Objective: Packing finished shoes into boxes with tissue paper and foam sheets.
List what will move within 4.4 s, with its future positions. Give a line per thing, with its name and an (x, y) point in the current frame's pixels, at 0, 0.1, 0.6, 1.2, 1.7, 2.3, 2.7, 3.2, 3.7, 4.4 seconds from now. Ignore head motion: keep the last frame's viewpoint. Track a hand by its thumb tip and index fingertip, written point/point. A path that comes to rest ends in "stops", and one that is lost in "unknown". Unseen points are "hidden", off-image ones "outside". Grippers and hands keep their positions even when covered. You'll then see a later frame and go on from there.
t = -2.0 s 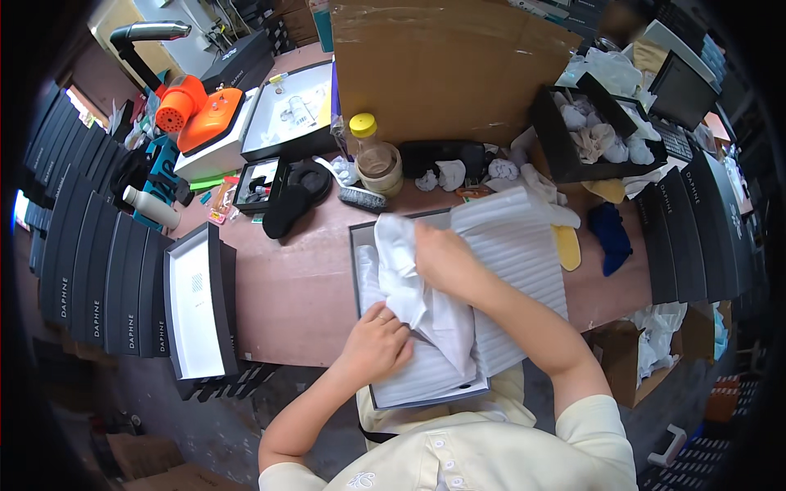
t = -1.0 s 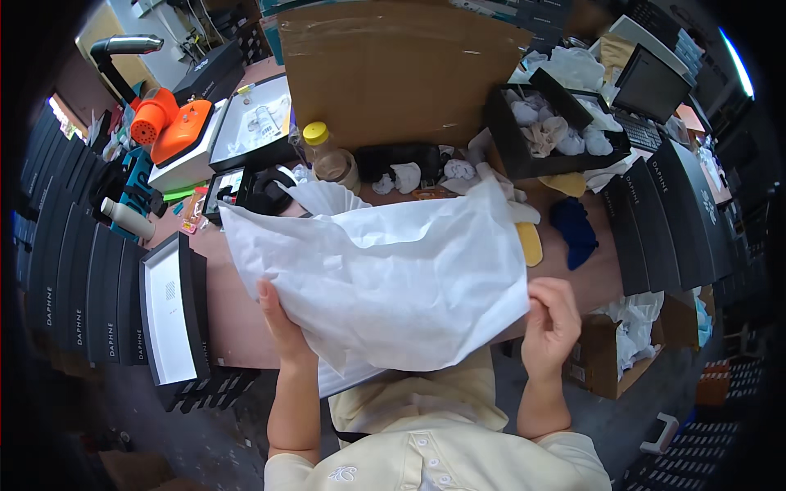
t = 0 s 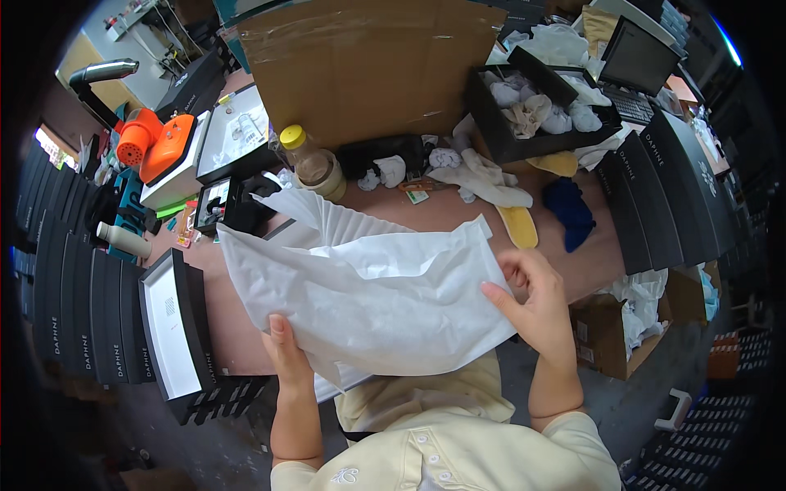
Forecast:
dark shoe box base: (325, 304) (325, 304) (325, 304) (325, 304) (325, 304) (325, 304) (325, 304) (325, 304) (328, 316) (282, 303)
ribbed white foam sheet: (334, 221) (334, 221) (334, 221) (334, 221) (356, 280) (372, 262) (331, 247) (264, 283) (204, 337) (207, 340)
white fabric shoe bag: (368, 301) (372, 299) (401, 312) (195, 250) (280, 370) (321, 469) (355, 411) (337, 362) (301, 275) (224, 246)
white fabric shoe bag: hidden hidden hidden hidden hidden (315, 343) (299, 327) (410, 234) (506, 231) (390, 242)
pink satin high-heel shoe: hidden hidden hidden (517, 244) (477, 256) stops
left hand: (269, 315)/(274, 284) (276, 312)/(273, 283) (296, 296)/(306, 275) (139, 352)/(140, 335) (366, 360)/(351, 341) (328, 459)/(328, 464) (334, 395)/(335, 388) (268, 306)/(264, 298) (293, 333)/(279, 312) (258, 313)/(242, 282)
right hand: (491, 288)/(511, 257) (500, 294)/(510, 285) (457, 343)/(441, 328) (563, 322)/(555, 302) (420, 377)/(411, 358) (351, 362)/(345, 343) (317, 328)/(309, 305) (467, 254)/(442, 211) (539, 267)/(535, 218) (425, 319)/(393, 284)

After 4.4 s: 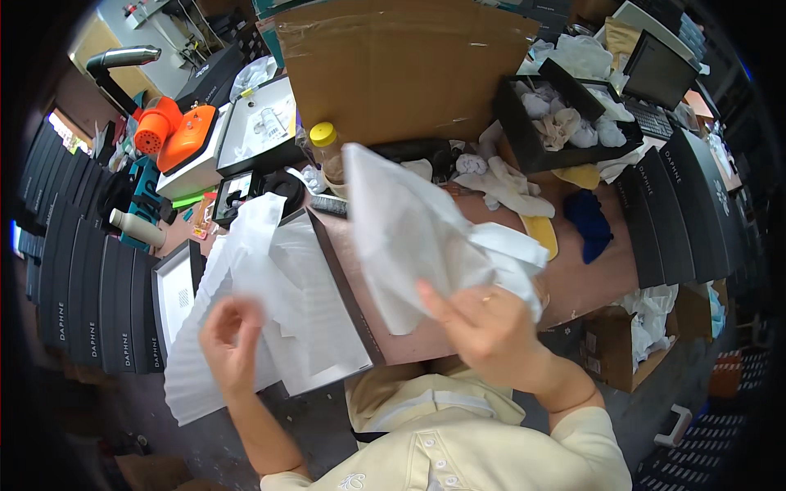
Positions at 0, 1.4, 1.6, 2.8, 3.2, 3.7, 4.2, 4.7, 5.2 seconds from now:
white fabric shoe bag: (424, 245) (359, 332) (354, 345) (235, 276) (295, 306) stops
pink satin high-heel shoe: hidden hidden hidden (437, 276) (402, 299) (404, 295) (410, 286) (409, 286) (405, 292)
left hand: (281, 312)/(263, 278) (231, 304)/(253, 278) (236, 303)/(259, 281) (281, 337)/(268, 320) (355, 404)/(336, 392) (447, 330)/(437, 324) (461, 332)/(460, 323) (463, 337)/(460, 330) (447, 336)/(439, 335)
right hand: (454, 325)/(426, 288) (426, 377)/(411, 357) (410, 396)/(393, 378) (459, 363)/(467, 349) (423, 308)/(425, 297) (413, 284)/(414, 279) (419, 282)/(413, 273) (415, 284)/(415, 279) (407, 297)/(407, 292)

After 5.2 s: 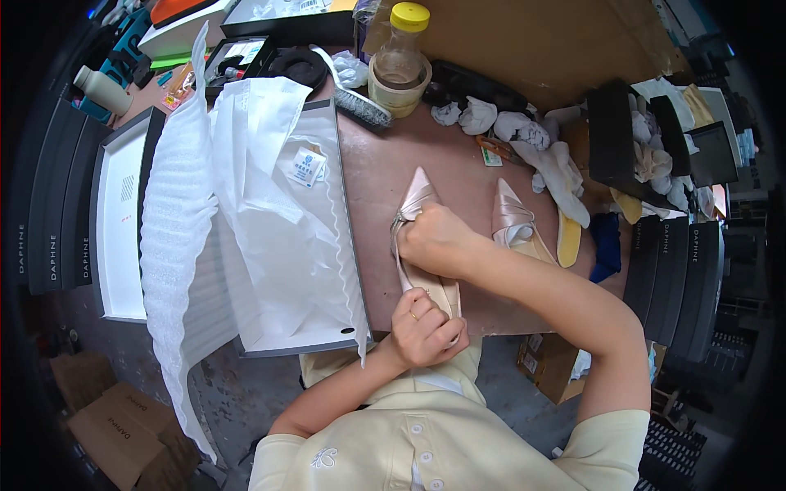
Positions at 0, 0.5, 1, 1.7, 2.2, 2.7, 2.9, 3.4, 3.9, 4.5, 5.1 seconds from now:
pink satin high-heel shoe: (521, 231) (521, 231) (521, 231) (521, 231) (519, 252) (514, 259) (513, 259) (514, 255) (508, 256) stops
pink satin high-heel shoe: (425, 252) (437, 235) (436, 234) (439, 241) (442, 261) stops
white cardboard toe insert: hidden (486, 173) (465, 188) stops
white cardboard toe insert: hidden hidden hidden hidden hidden hidden hidden (538, 184) (435, 167) stops
crumpled tissue paper wad: hidden hidden hidden hidden hidden (510, 253) (497, 241) (553, 195) (489, 175) stops
left hand: (458, 319)/(459, 320) (481, 316)/(482, 313) (484, 332)/(495, 322) (478, 336)/(478, 334) (541, 325)/(553, 304) (524, 343)/(534, 328) (524, 343)/(535, 329) (530, 338)/(545, 323) (526, 342)/(541, 342) (532, 347)/(540, 350) (529, 347)/(539, 349)
right hand: (417, 254)/(420, 248) (413, 274)/(427, 246) (393, 257)/(420, 246) (448, 254)/(442, 275) (514, 237)/(514, 229) (534, 252)/(539, 233) (507, 260)/(511, 249) (556, 235)/(566, 202) (466, 252)/(484, 248) (470, 256)/(491, 260) (482, 269)/(492, 258)

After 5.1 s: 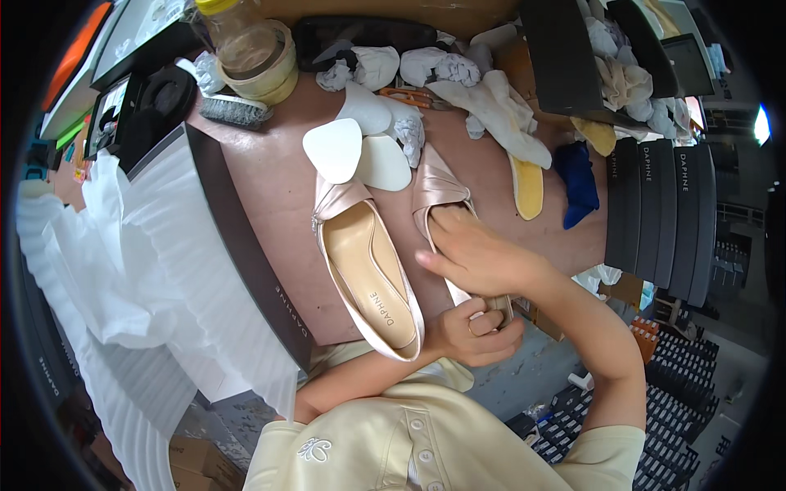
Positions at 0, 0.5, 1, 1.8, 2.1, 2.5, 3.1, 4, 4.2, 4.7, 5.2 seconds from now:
pink satin high-heel shoe: (457, 233) (451, 251) (522, 285) (550, 448) (543, 438) (537, 417) (568, 371) (492, 294) (474, 294) (467, 278) (451, 289)
pink satin high-heel shoe: (365, 268) (365, 268) (365, 268) (365, 268) (365, 268) (365, 268) (365, 268) (378, 307) (381, 325) (368, 357) (368, 361)
left hand: (501, 326)/(511, 330) (494, 349)/(514, 351) (383, 337)/(346, 304) outside outside outside (387, 367)/(323, 339) (386, 362)/(345, 298) (383, 376)/(350, 313) (386, 357)/(412, 375) (380, 357)/(405, 397)
right hand: (421, 252)/(437, 229) (542, 299)/(527, 239) (564, 304)/(583, 254) (635, 442)/(627, 368) (629, 438)/(627, 358) (616, 423)/(622, 336) (619, 386)/(644, 319) (461, 356)/(514, 368) (450, 363)/(503, 374) (523, 318)/(491, 316) (514, 324)/(481, 333)

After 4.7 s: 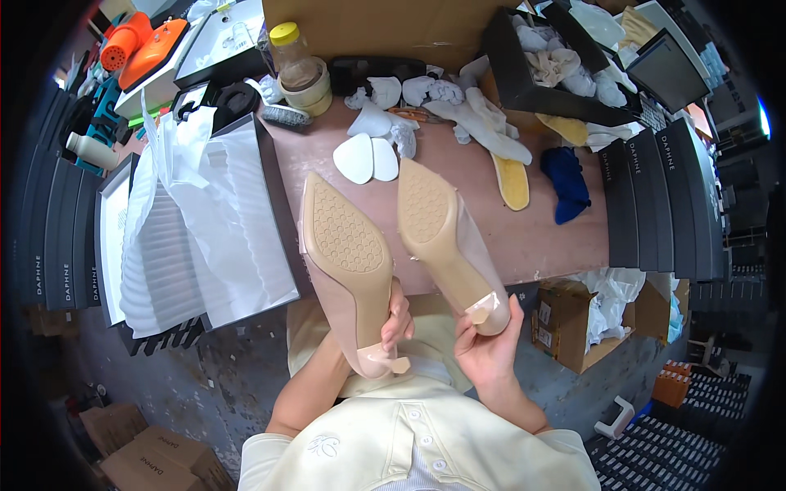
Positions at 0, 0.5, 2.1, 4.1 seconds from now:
pink satin high-heel shoe: (451, 245) (437, 255) (461, 245) (404, 246)
pink satin high-heel shoe: (349, 270) (350, 279) (364, 266) (329, 231)
yellow and white fleece insole: (512, 180) (512, 180) (512, 180) (451, 317)
left hand: (367, 286)/(390, 312) (363, 289)/(383, 338) (324, 270)/(401, 285) (416, 315)/(419, 319)
right hand: (511, 294)/(479, 290) (504, 304)/(469, 305) (515, 292)/(469, 283) (465, 298)/(433, 302)

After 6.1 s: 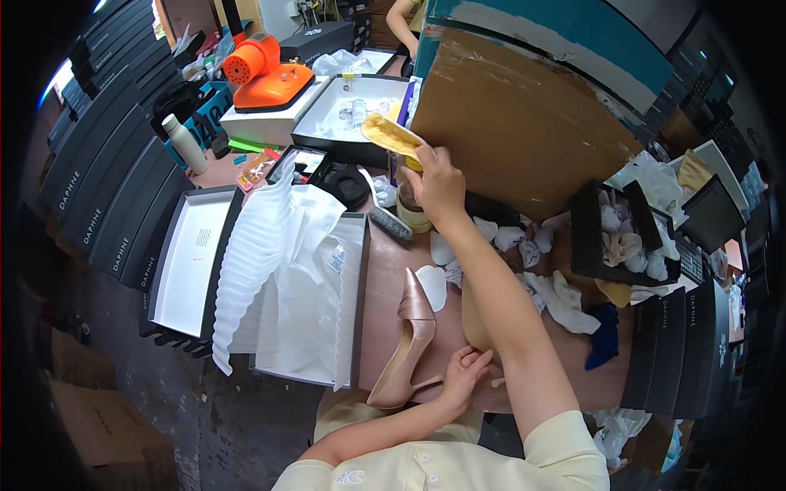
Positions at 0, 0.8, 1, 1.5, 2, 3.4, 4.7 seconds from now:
pink satin high-heel shoe: (476, 325) (491, 328) (486, 366) (478, 388) (476, 390) (493, 382) (560, 343)
pink satin high-heel shoe: (408, 341) (408, 341) (408, 341) (408, 341) (408, 341) (408, 341) (425, 403)
yellow and white fleece insole: (395, 137) (378, 152) (409, 157) (457, 362) (454, 365) (523, 336) (437, 384)
left hand: (486, 354)/(482, 345) (508, 341)/(494, 329) (497, 384)/(489, 361) (474, 415)/(472, 398) (465, 417)/(463, 403) (466, 415)/(465, 391) (404, 441)/(426, 406)
right hand: (405, 173)/(421, 153) (408, 176)/(416, 160) (440, 184)/(441, 173) (480, 382)/(481, 375) (474, 385)/(474, 382) (517, 368)/(520, 363) (466, 415)/(465, 404)

